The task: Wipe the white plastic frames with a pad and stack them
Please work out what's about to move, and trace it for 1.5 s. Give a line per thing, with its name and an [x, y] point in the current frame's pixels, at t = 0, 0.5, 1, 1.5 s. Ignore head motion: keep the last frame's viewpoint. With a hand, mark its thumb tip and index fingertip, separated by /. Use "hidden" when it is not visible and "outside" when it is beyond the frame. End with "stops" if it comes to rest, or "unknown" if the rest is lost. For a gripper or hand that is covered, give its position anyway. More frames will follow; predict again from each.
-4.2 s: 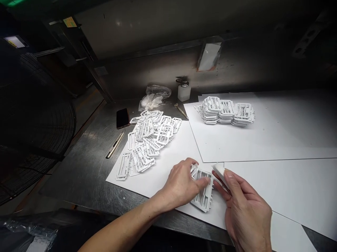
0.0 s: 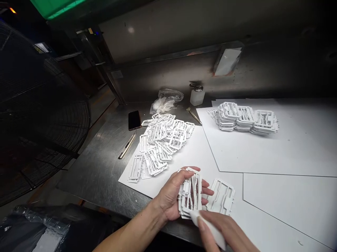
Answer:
white wiping pad: hidden [225, 193] [238, 203] [249, 212]
bunch of white plastic frames: [190, 194] [190, 201] [187, 193] [212, 190]
left hand: [192, 172]/[198, 171] [193, 177]/[205, 182] [187, 170]/[201, 179] [218, 194]/[216, 177]

